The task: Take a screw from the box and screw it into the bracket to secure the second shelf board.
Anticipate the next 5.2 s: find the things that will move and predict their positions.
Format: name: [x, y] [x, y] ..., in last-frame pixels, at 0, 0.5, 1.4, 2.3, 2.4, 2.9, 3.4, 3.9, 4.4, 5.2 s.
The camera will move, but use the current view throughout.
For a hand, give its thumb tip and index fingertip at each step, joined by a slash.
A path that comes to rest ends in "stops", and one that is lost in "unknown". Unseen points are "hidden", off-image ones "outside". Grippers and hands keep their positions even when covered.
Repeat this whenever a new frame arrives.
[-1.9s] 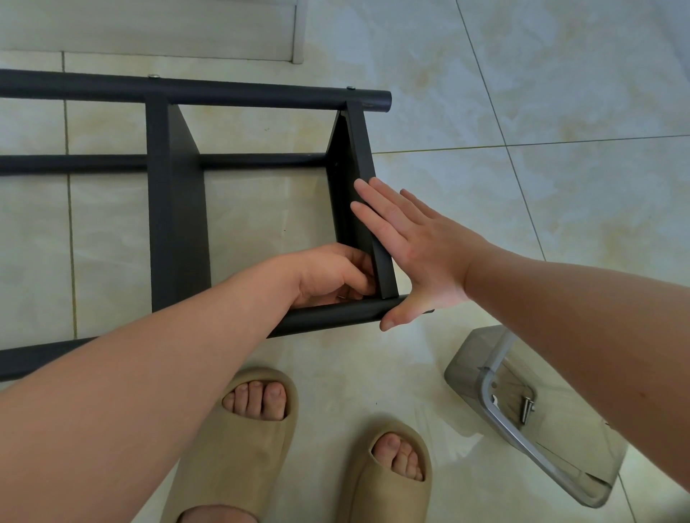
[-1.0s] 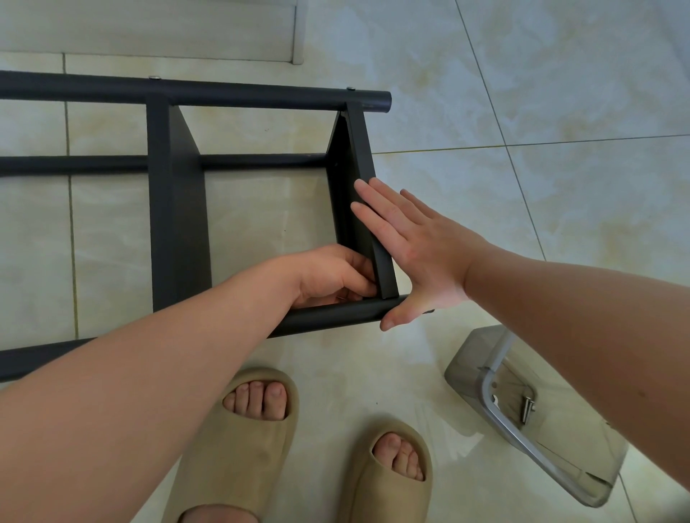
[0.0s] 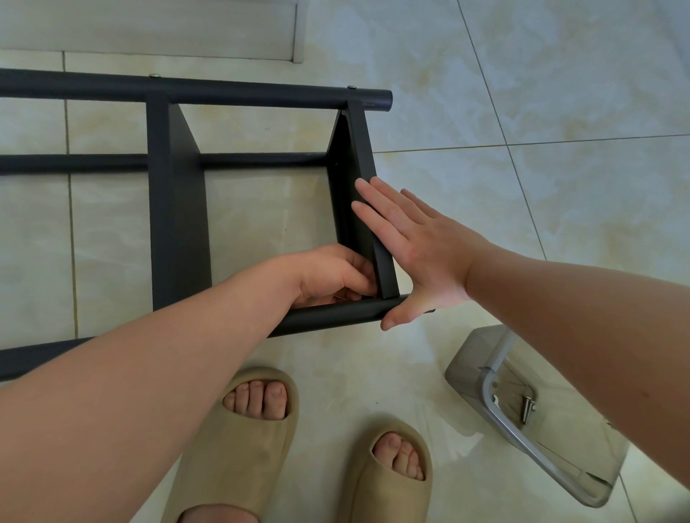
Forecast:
black metal shelf rack: [177, 199] [178, 200] [178, 199] [180, 202] [184, 205] [181, 189] [170, 305] [134, 163] [110, 203] [194, 266]
left hand: [369, 296]/[382, 294] [375, 298]/[385, 302] [374, 292]/[387, 295] [357, 288]/[367, 287] [350, 286]/[341, 301] [311, 304]/[285, 307] [288, 233]/[303, 215] [243, 112]/[259, 107] [561, 320]/[559, 213] [504, 423]/[480, 399]
right hand: [376, 325]/[356, 199] [376, 326]/[356, 199] [375, 327]/[355, 200] [375, 324]/[357, 197] [376, 323]/[359, 200] [405, 312]/[400, 217] [431, 275]/[444, 168] [348, 176]/[392, 91] [584, 374]/[605, 270] [555, 411]/[537, 405]

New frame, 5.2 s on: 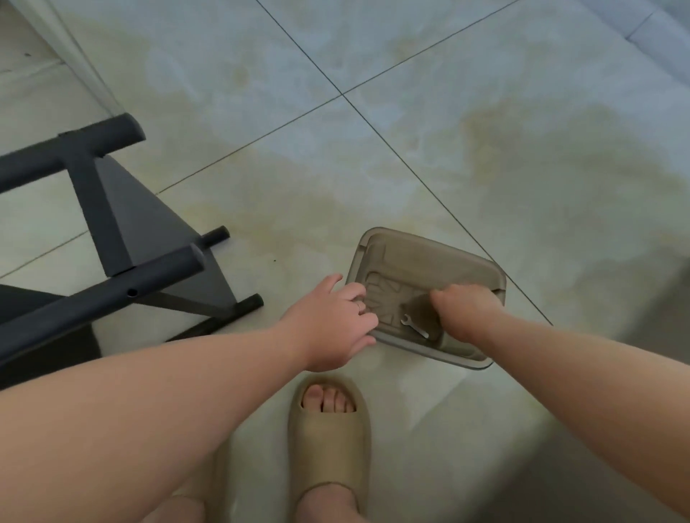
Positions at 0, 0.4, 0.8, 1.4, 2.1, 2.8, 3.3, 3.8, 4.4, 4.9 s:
black metal shelf rack: [54, 324] [54, 324] [54, 324] outside outside outside outside stops
silver screw: hidden hidden hidden [244, 267] [110, 298] [114, 294] [115, 303] [117, 305] hidden hidden
left hand: [373, 334]/[361, 324] [372, 334]/[359, 328] [370, 336]/[376, 310] [96, 285]/[130, 276] [74, 258]/[54, 311] [128, 246]/[142, 283] [131, 246]/[143, 282] [133, 245]/[146, 282] [131, 249]/[145, 282] [126, 250]/[141, 277]
right hand: [452, 304]/[442, 305] [442, 299]/[432, 296] [433, 298]/[421, 302] [252, 243]/[274, 257] [147, 287]/[127, 292] [153, 292]/[132, 298] [152, 295]/[132, 304] [149, 299]/[127, 311] [155, 302]/[139, 308] [149, 279]/[159, 255]

